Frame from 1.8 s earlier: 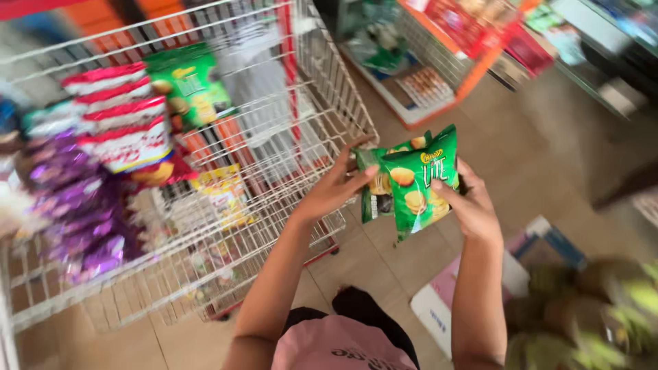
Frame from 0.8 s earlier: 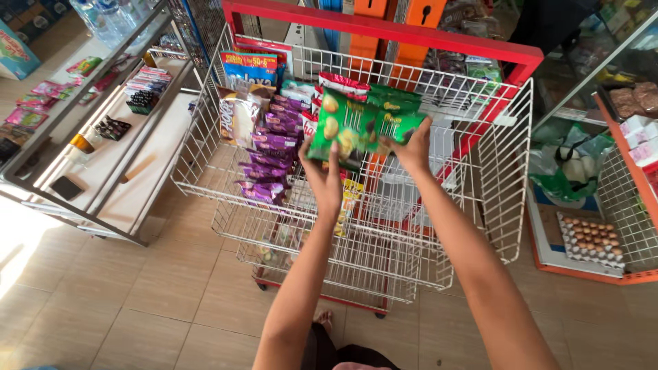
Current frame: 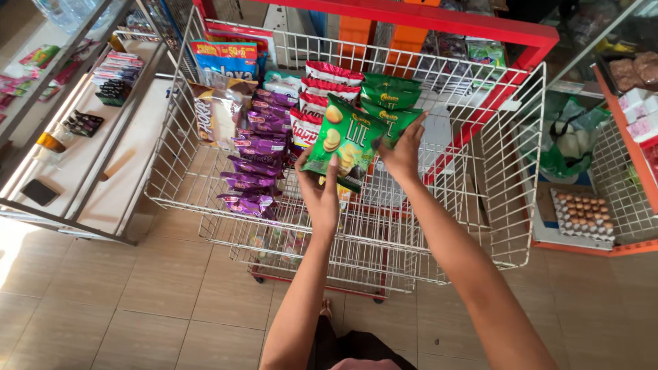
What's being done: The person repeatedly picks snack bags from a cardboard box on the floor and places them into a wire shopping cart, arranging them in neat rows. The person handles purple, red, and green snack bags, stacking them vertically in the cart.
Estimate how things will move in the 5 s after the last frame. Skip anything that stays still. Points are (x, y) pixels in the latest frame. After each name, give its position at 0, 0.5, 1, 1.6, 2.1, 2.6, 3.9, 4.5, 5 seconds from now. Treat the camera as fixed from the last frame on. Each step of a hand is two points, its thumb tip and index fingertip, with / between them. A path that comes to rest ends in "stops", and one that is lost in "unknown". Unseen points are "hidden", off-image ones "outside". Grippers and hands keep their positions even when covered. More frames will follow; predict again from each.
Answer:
green Chitato Lite chip bag: (347, 142) (341, 140) (336, 138) (416, 118) (382, 146) (378, 146) (366, 156) stops
left hand: (333, 161)/(316, 148) (329, 161)/(310, 149) (321, 158)/(303, 151) (338, 160)/(328, 147) (343, 164)/(327, 150) (345, 164)/(330, 152) (384, 248)/(404, 230) outside outside
right hand: (374, 137)/(432, 108) (366, 136)/(437, 114) (410, 122)/(433, 97) (411, 135)/(428, 118) (368, 158)/(409, 127) (369, 158)/(411, 122) (392, 284)/(426, 282) outside outside

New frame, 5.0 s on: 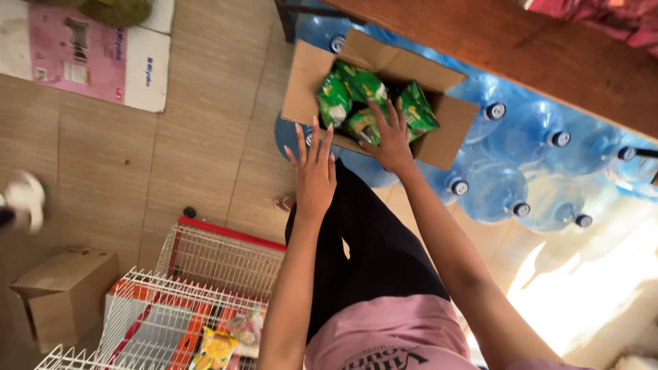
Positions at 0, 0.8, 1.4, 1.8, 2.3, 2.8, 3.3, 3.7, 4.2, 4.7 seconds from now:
green Chitato Lite chip bag: (364, 124) (376, 123) (359, 132) (320, 139) (202, 195) (128, 270) (45, 298) outside outside outside
green Chitato Lite chip bag: (416, 110) (416, 110) (410, 112) (398, 121) (221, 183) (103, 327) outside outside outside outside
left hand: (332, 153)/(332, 123) (357, 141)/(352, 134) (345, 136)/(341, 126) (309, 150)/(305, 139) (207, 202)/(190, 185) (144, 277)/(108, 267) (91, 322)/(58, 304) outside outside outside
right hand: (354, 139)/(362, 87) (369, 132)/(392, 91) (399, 120)/(432, 95) (404, 139)/(420, 117) (243, 165)/(242, 146) (130, 279)/(114, 261) (66, 329)/(21, 327) outside outside outside

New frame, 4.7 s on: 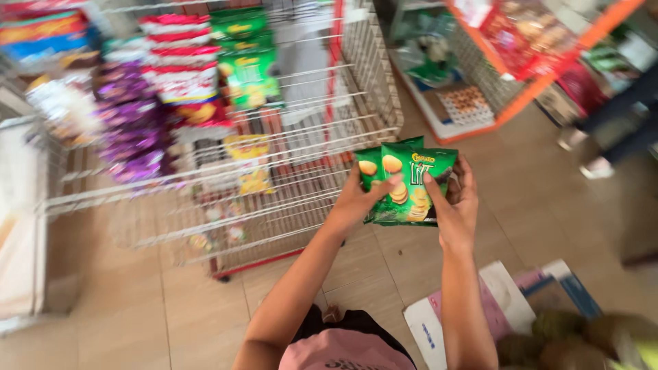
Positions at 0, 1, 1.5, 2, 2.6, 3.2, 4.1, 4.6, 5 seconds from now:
green Chitato Lite chip bag: (372, 180) (177, 86) (212, 106) (228, 110) (282, 45) (257, 113) (239, 102) hidden hidden
green Chitato Lite chip bag: (414, 184) (244, 79) (254, 89) (229, 73) (229, 73) (229, 73) (229, 73) hidden hidden
left hand: (394, 177)/(380, 159) (164, 85)/(162, 86) (200, 100)/(201, 99) (207, 104)/(210, 99) (205, 98)/(204, 88) (242, 112)/(227, 99) (263, 126)/(233, 96) (398, 291)/(419, 258) outside
right hand: (427, 178)/(452, 151) (268, 85)/(278, 58) (271, 105)/(295, 68) (279, 85)/(284, 72) (297, 66)/(307, 47) (272, 118)/(285, 98) (315, 132)/(332, 109) (394, 280)/(422, 276) (325, 369)/outside

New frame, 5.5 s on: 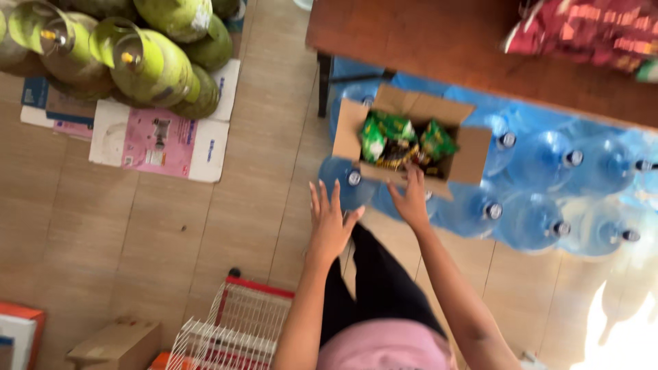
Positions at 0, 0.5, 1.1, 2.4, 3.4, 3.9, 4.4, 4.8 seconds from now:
green Chitato Lite chip bag: (372, 137) (372, 137) (379, 144) (240, 102) outside outside outside outside
green Chitato Lite chip bag: (397, 128) (397, 128) (397, 128) (285, 80) outside outside outside outside
left hand: (362, 210)/(334, 181) (369, 182)/(343, 161) (369, 177)/(344, 161) (227, 111)/(233, 104) outside outside outside outside
right hand: (384, 179)/(403, 155) (359, 141)/(371, 106) (388, 156)/(385, 126) (300, 82)/(293, 77) outside outside outside outside

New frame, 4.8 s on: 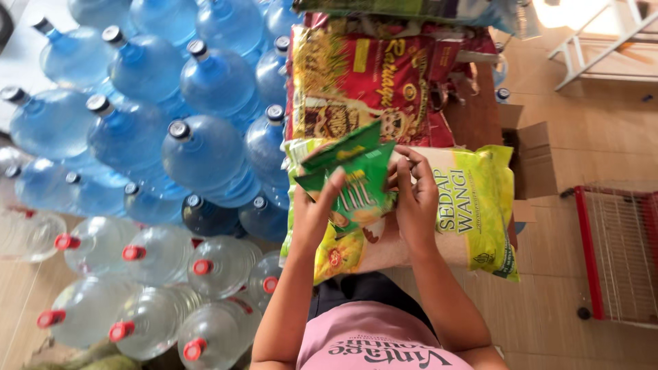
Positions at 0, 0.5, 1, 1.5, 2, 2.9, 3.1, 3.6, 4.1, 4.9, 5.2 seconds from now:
green Chitato Lite chip bag: (334, 156) (347, 159) (383, 174) (381, 189) (391, 193) (376, 189) (367, 200) (362, 196) (374, 200) (369, 194) (497, 238)
green Chitato Lite chip bag: (357, 193) (383, 188) (444, 218) (415, 212) (414, 219) (432, 174) (415, 175) (413, 188) (431, 220) (422, 204) (570, 273)
left hand: (338, 172)/(326, 146) (361, 163)/(358, 164) (387, 159)/(370, 119) (400, 154)/(403, 142) (419, 141)/(420, 145) (360, 147)/(372, 133) (355, 146)/(354, 119) (360, 146)/(359, 118) (387, 160)/(392, 130) (381, 222)/(342, 173) (505, 257)/(486, 213)
right hand: (403, 162)/(395, 152) (403, 193)/(419, 159) (459, 229)/(480, 194) (463, 214)/(464, 194) (459, 227)/(451, 221) (503, 213)/(486, 196) (415, 221)/(412, 208) (412, 233)/(409, 222) (433, 245)/(458, 216) (445, 220)/(453, 204) (602, 302)/(580, 265)

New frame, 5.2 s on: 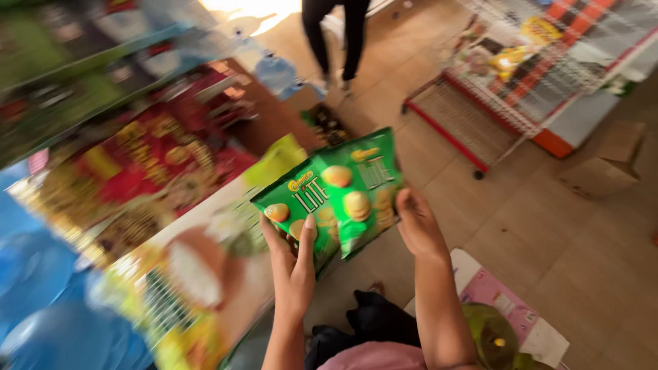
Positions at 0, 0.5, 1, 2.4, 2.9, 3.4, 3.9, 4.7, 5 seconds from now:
green Chitato Lite chip bag: (298, 211) (458, 129) (550, 63) outside outside outside outside outside outside
green Chitato Lite chip bag: (362, 190) (525, 152) (552, 86) outside outside outside stops
left hand: (309, 221)/(281, 198) (457, 133)/(448, 117) (550, 68)/(545, 56) outside outside outside outside outside outside
right hand: (404, 187)/(382, 172) (524, 181)/(536, 162) (542, 113)/(546, 101) outside outside outside outside outside outside

